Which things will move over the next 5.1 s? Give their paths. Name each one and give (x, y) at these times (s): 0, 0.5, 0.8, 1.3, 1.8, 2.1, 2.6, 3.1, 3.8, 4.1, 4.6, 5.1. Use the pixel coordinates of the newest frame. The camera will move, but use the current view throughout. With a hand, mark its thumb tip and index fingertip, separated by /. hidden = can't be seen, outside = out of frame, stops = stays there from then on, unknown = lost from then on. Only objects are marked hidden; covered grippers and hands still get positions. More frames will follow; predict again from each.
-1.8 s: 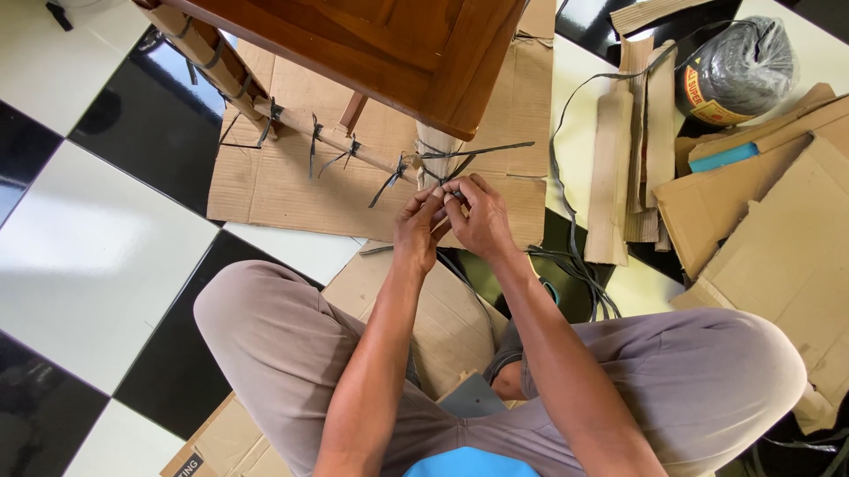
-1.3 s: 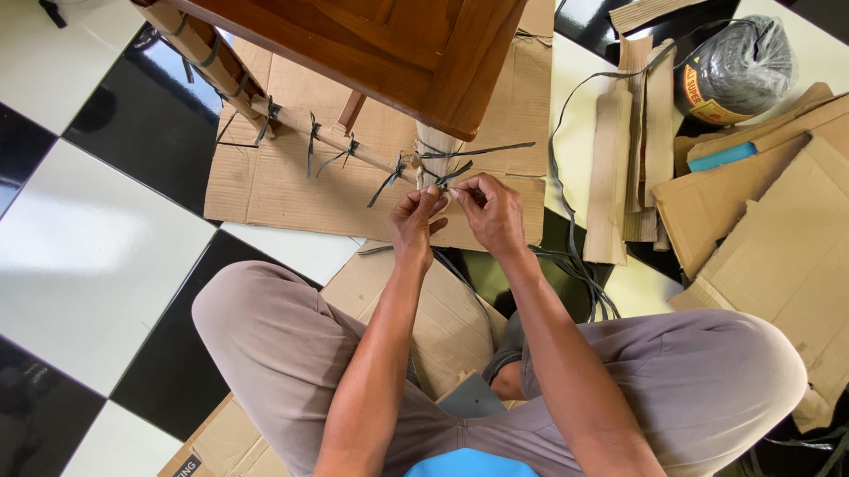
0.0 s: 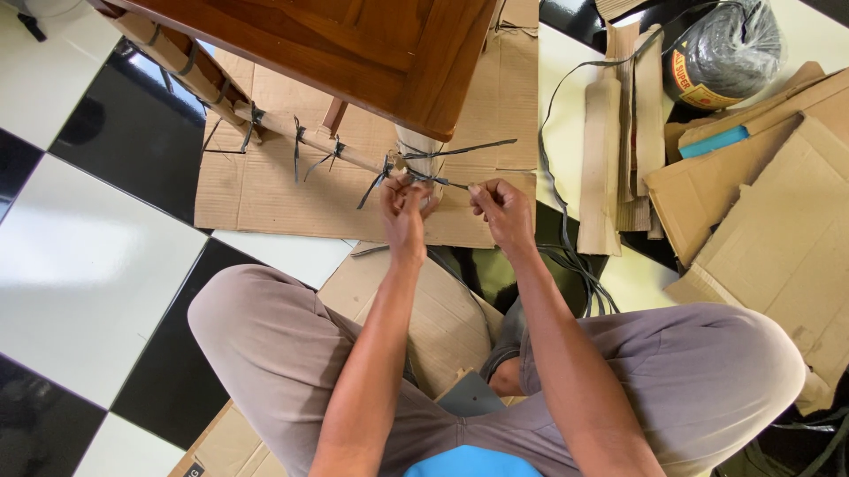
thin black raffia strip: (440, 264) (440, 264) (448, 266) (457, 249) (476, 174) (428, 157) (407, 167) (426, 194) (429, 211) stops
left hand: (421, 180)/(414, 180) (432, 197)/(430, 199) (431, 195)/(427, 197) (422, 209)/(418, 205) (390, 156)/(402, 148) (400, 155)/(415, 134) (391, 184)/(389, 182) (416, 204)/(418, 205) (441, 212)/(437, 214) (437, 214)/(436, 216) (428, 215)/(426, 213) (432, 215)/(429, 208)
right hand: (473, 188)/(474, 196) (457, 223)/(455, 228) (454, 273)/(454, 265) (461, 258)/(464, 256) (484, 174)/(486, 177) (441, 164)/(446, 170) (445, 168)/(450, 173) (450, 208)/(446, 214) (443, 228)/(435, 226) (439, 230)/(442, 223) (444, 246)/(444, 240) (435, 222)/(436, 209)

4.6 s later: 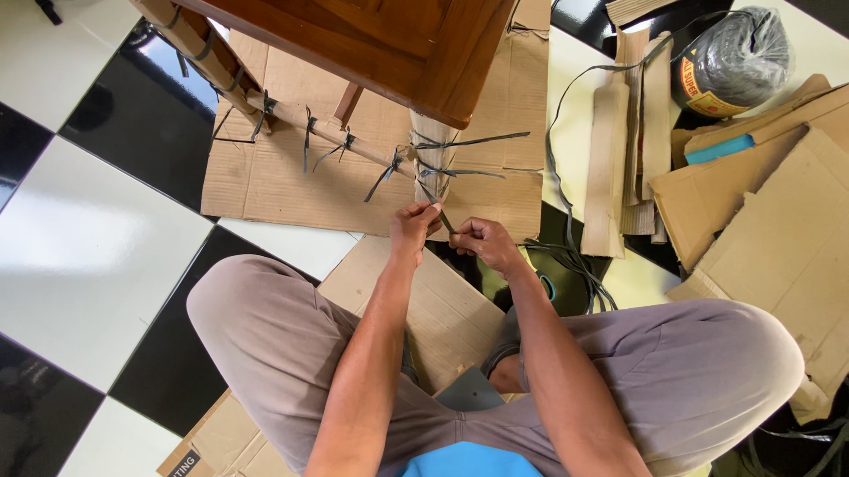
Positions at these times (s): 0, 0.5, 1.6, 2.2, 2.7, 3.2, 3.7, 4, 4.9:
thin black raffia strip: (439, 209) (442, 202) (436, 196) (435, 192) (433, 197) (435, 191) (439, 182) (438, 187) (438, 192)
left hand: (438, 207)/(436, 206) (442, 207)/(440, 200) (431, 192)/(430, 200) (427, 195)/(432, 191) (427, 204)/(426, 200) (423, 203)/(418, 211) (419, 187)/(416, 195) (428, 202)/(428, 210) (442, 213)/(448, 210)
right hand: (453, 239)/(453, 233) (446, 214)/(447, 201) (442, 205)/(439, 200) (437, 198)/(443, 207) (445, 199)/(445, 192) (455, 192)/(458, 189) (462, 186)/(460, 184) (464, 194)/(465, 201) (438, 198)/(445, 198)

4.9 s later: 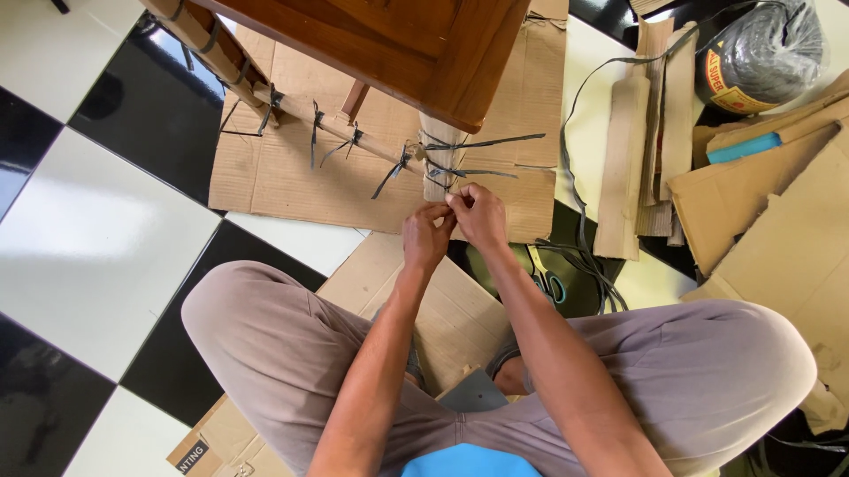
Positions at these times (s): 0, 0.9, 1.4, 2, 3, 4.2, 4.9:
left hand: (451, 217)/(457, 213) (439, 206)/(439, 203) (441, 191)/(440, 198) (442, 194)/(446, 194) (443, 196)/(443, 195) (435, 190)/(433, 189) (425, 193)/(428, 189)
right hand: (447, 201)/(454, 201) (452, 200)/(445, 196) (453, 199)/(448, 195) (456, 195)/(454, 192) (454, 200)/(447, 195) (471, 195)/(474, 194) (472, 194)/(475, 192)

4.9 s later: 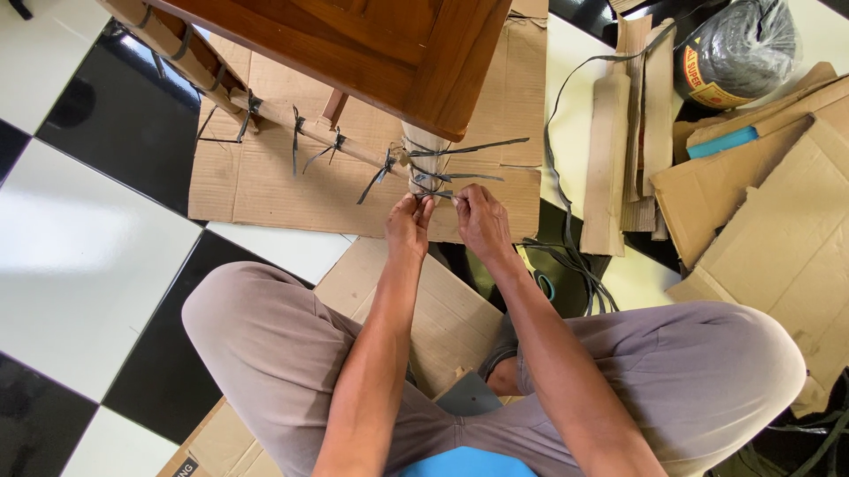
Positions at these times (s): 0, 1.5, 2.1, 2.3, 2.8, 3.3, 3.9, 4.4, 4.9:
thin black raffia strip: (435, 193) (419, 185) stops
wide black raffia strip: hidden (550, 255) (550, 255) (550, 255) (573, 257) (572, 241) (558, 240) (511, 258) (399, 219)
left hand: (410, 198)/(413, 194) (429, 200)/(423, 203) (442, 234)/(440, 234) (448, 243)/(448, 242) (466, 259)/(465, 260) (470, 262)/(468, 263) (489, 245)/(489, 242) (478, 217)/(480, 217) (429, 180)/(433, 183)
right hand: (458, 200)/(460, 198) (466, 242)/(466, 243) (477, 266)/(477, 264) (479, 273)/(481, 270) (543, 269)/(545, 259) (535, 255)/(540, 240) (530, 237)/(534, 239) (491, 232)/(489, 239) (489, 203)/(487, 198)

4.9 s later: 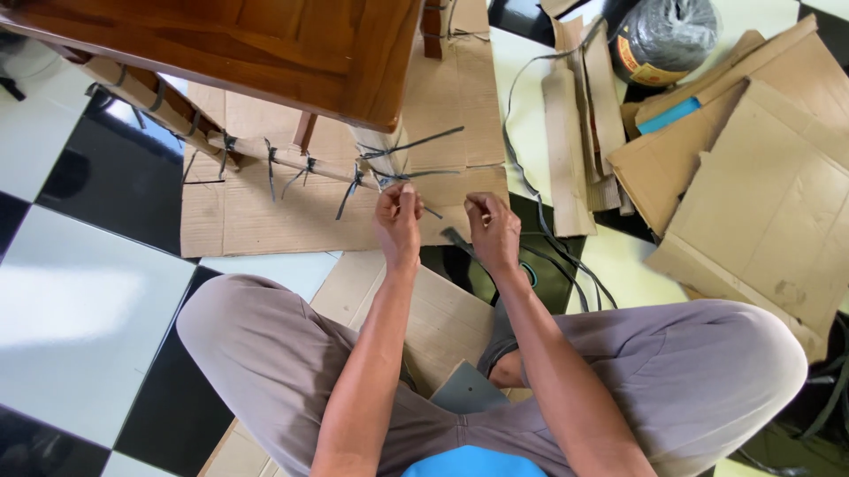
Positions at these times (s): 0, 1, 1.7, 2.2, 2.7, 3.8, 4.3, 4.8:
wide black raffia strip: (471, 250) (471, 250) (471, 250) (471, 250) (471, 250) (471, 250) (436, 256) (467, 224)
left hand: (409, 186)/(414, 189) (390, 175)/(394, 183) (372, 172)/(368, 168) (354, 165)/(352, 149) (359, 176)/(354, 155) (443, 255)/(443, 252) (416, 224)/(413, 229) (463, 228)/(463, 232)
right hand: (470, 200)/(467, 196) (404, 164)/(406, 161) (393, 186)/(388, 178) (408, 202)/(402, 195) (468, 198)/(468, 194) (476, 253)/(483, 243) (444, 268)/(444, 262) (471, 213)/(471, 217)

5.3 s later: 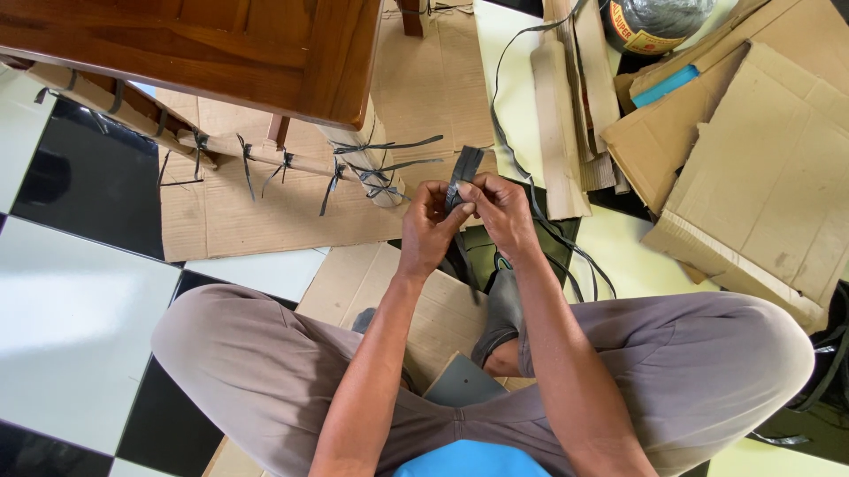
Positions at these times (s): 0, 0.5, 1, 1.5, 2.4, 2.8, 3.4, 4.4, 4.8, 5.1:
wide black raffia strip: (458, 196) (458, 189) (462, 191) (443, 191) (451, 191) (444, 196) (451, 197) (451, 197) (449, 199) (476, 203)
left hand: (471, 203)/(456, 194) (458, 197)/(465, 191) (457, 195)/(460, 194) (445, 191)/(439, 184) (448, 190)/(440, 177) (443, 187)/(430, 173) (455, 198)/(443, 179) (453, 202)/(442, 179) (450, 204)/(437, 185) (413, 187)/(404, 171)
right hand: (464, 184)/(464, 198) (463, 182)/(467, 199) (479, 170)/(477, 190) (457, 193)/(463, 195) (471, 189)/(471, 198) (457, 205)/(463, 210) (464, 201)/(465, 204) (464, 206)/(464, 209) (464, 205)/(463, 207) (494, 201)/(490, 201)

